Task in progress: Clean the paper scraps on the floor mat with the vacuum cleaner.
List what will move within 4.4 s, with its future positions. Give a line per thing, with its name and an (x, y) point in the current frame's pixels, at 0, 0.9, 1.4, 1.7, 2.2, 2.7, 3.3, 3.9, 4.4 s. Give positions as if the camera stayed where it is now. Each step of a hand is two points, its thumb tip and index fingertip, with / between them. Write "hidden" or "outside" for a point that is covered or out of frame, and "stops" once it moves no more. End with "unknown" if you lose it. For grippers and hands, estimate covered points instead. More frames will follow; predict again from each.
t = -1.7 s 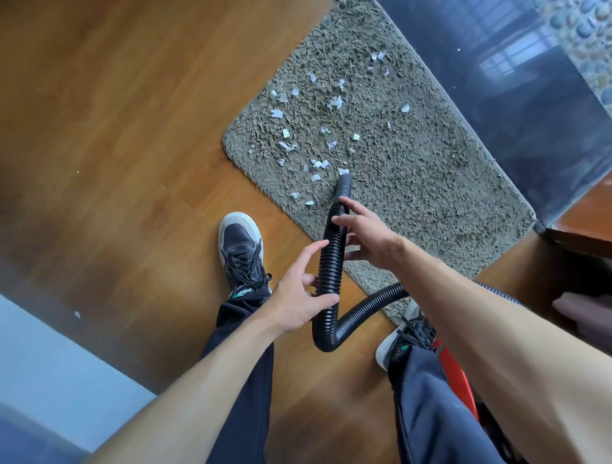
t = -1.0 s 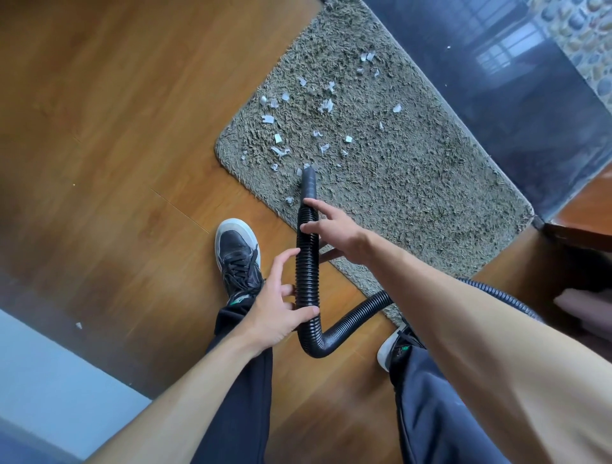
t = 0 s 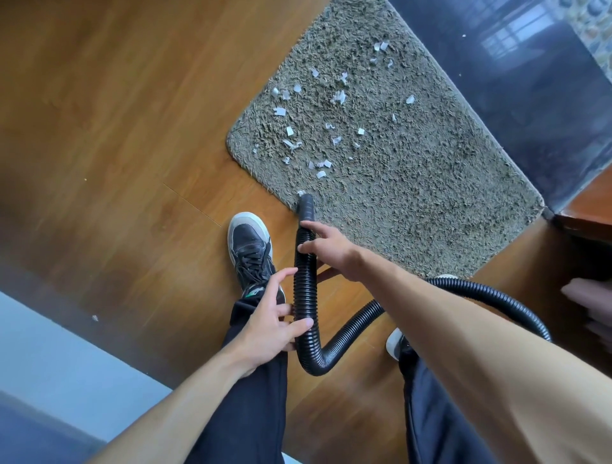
black ribbed vacuum hose: (305, 297) (320, 269) (302, 263) (290, 257) (283, 241) (261, 252) (283, 244) (274, 226) (271, 207)
left hand: (312, 320)/(303, 270) (327, 289)/(320, 237) (309, 284)/(298, 235) (296, 277)/(282, 228) (288, 263)/(276, 214) (268, 274)/(251, 228) (288, 267)/(277, 214) (282, 248)/(265, 201) (279, 226)/(262, 180)
right hand: (303, 248)/(300, 222) (321, 219)/(318, 193) (298, 216)/(294, 188) (284, 210)/(281, 184) (281, 196)/(282, 166) (252, 209)/(247, 180) (282, 197)/(286, 169) (260, 179)/(272, 151) (256, 154)/(265, 128)

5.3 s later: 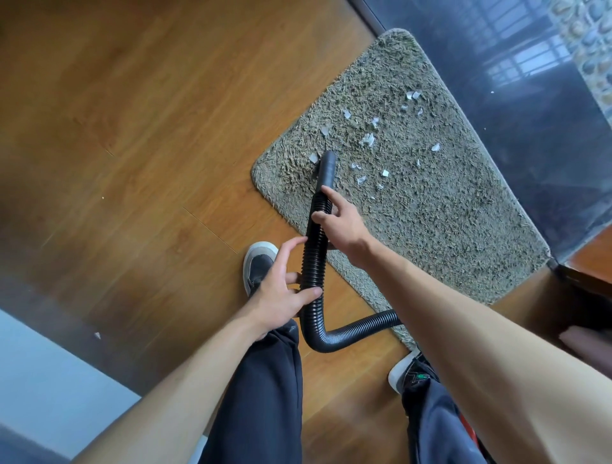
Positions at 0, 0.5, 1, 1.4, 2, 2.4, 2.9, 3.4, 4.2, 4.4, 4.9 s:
black ribbed vacuum hose: (313, 268) (299, 269) (315, 243) (330, 276) (368, 295) (371, 307) (355, 293) (352, 305) (355, 289) (361, 277) (352, 262)
left hand: (320, 290)/(313, 239) (305, 292)/(293, 245) (320, 262)/(315, 213) (337, 299)/(335, 249) (376, 321)/(381, 268) (382, 333)/(386, 279) (362, 317)/(366, 264) (361, 328)/(365, 277) (361, 313)/(370, 259) (367, 302)/(378, 246) (353, 288)/(367, 232)
right hand: (314, 218)/(321, 188) (290, 219)/(296, 188) (317, 190)/(325, 160) (340, 229)/(345, 199) (381, 249)/(388, 221) (383, 259)/(389, 233) (370, 245)/(376, 216) (367, 257)/(373, 230) (372, 241)/(381, 216) (382, 228)/(391, 204) (372, 217)/(380, 198)

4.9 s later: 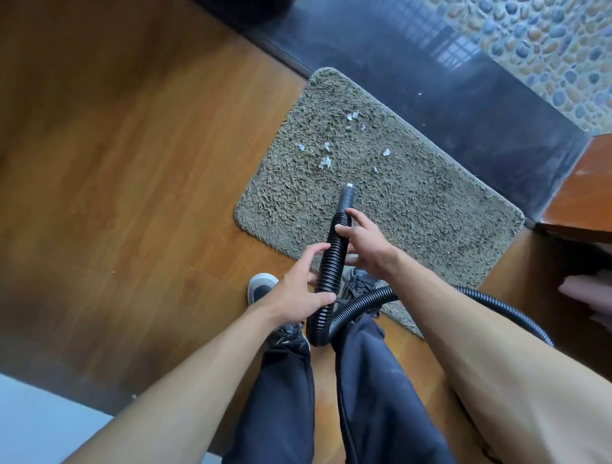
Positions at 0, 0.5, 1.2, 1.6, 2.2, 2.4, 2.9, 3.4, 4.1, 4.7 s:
black ribbed vacuum hose: (330, 273) (350, 258) (361, 232) (366, 224) (350, 210) (353, 210) (337, 201) (344, 199) (341, 192) (338, 204)
left hand: (333, 295)/(332, 245) (359, 275)/(362, 225) (368, 247)/(377, 203) (372, 237)/(381, 192) (355, 227)/(358, 183) (357, 226)/(360, 182) (341, 218)/(342, 174) (347, 215)/(348, 171) (345, 210)/(342, 165) (343, 221)/(340, 176)
right hand: (338, 230)/(343, 211) (357, 218)/(360, 199) (374, 195)/(384, 178) (380, 185)/(389, 169) (356, 169)/(365, 149) (359, 168)/(368, 149) (340, 159)/(347, 139) (349, 157)/(355, 137) (342, 149)/(343, 131) (339, 162)/(342, 142)

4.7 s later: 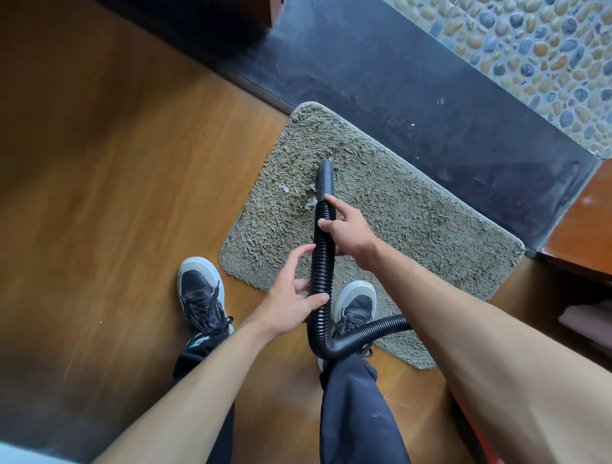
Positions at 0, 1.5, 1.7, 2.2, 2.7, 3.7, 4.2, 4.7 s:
black ribbed vacuum hose: (321, 274) (298, 304) (300, 298) (275, 303) (296, 315) (306, 316) (287, 311) (295, 297)
left hand: (326, 298)/(321, 248) (299, 331)/(296, 280) (301, 324)/(298, 273) (279, 328)/(269, 278) (297, 342)/(294, 290) (307, 343)/(308, 288) (289, 339)/(285, 288) (296, 324)/(296, 273)
right hand: (322, 224)/(325, 196) (299, 253)/(304, 223) (303, 247)/(307, 217) (268, 250)/(270, 218) (299, 263)/(303, 234) (317, 265)/(321, 238) (289, 260)/(294, 231) (301, 248)/(306, 221)

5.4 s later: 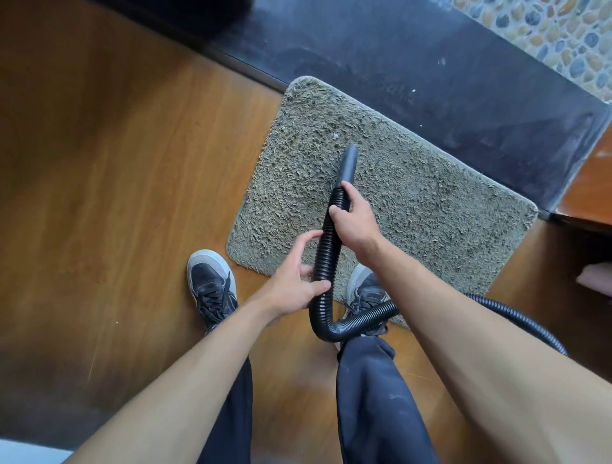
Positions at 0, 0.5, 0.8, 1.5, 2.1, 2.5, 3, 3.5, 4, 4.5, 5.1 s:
black ribbed vacuum hose: (325, 260) (304, 248) (330, 246) (303, 250) (310, 228) (310, 225) (369, 252) (414, 286) (356, 297) (299, 307) (325, 325)
left hand: (328, 285)/(328, 234) (307, 274)/(303, 224) (333, 269)/(332, 220) (306, 274)/(302, 225) (311, 253)/(307, 201) (315, 247)/(306, 195) (381, 268)/(385, 219) (429, 304)/(437, 257) (363, 320)/(370, 273) (302, 334)/(304, 285) (330, 348)/(336, 303)
right hand: (331, 210)/(338, 185) (304, 199)/(302, 169) (334, 198)/(336, 169) (300, 199)/(300, 168) (309, 175)/(309, 145) (313, 170)/(309, 143) (395, 205)/(398, 181) (440, 250)/(441, 234) (376, 256)/(384, 236) (311, 254)/(320, 228) (341, 272)/(351, 250)

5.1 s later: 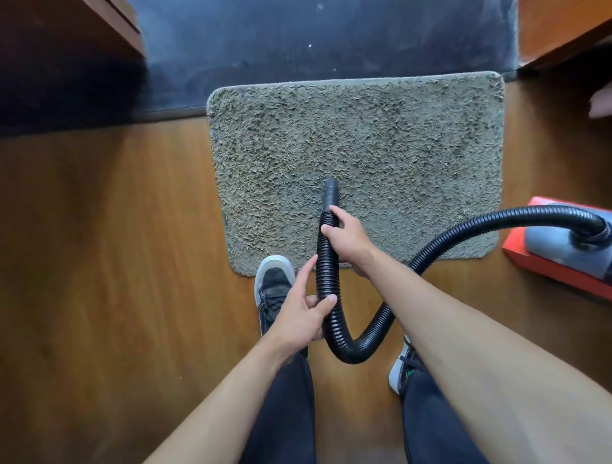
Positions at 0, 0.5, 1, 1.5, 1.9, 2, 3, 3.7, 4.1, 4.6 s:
black ribbed vacuum hose: (328, 281) (287, 279) (322, 287) (302, 282) (316, 284) (311, 281) (306, 282) (327, 290) (292, 277) (305, 295)
left hand: (334, 296)/(322, 254) (293, 294)/(275, 255) (328, 301)/(315, 260) (308, 299)/(294, 259) (321, 300)/(309, 259) (318, 297)/(305, 256) (312, 298)/(299, 258) (335, 306)/(324, 263) (297, 293)/(290, 252) (312, 314)/(300, 272)
right hand: (321, 229)/(325, 207) (275, 230)/(272, 205) (318, 236)/(315, 214) (294, 231)/(294, 208) (311, 231)/(310, 209) (306, 228)/(306, 207) (297, 230)/(299, 208) (325, 238)/(326, 218) (285, 223)/(290, 202) (296, 243)/(298, 220)

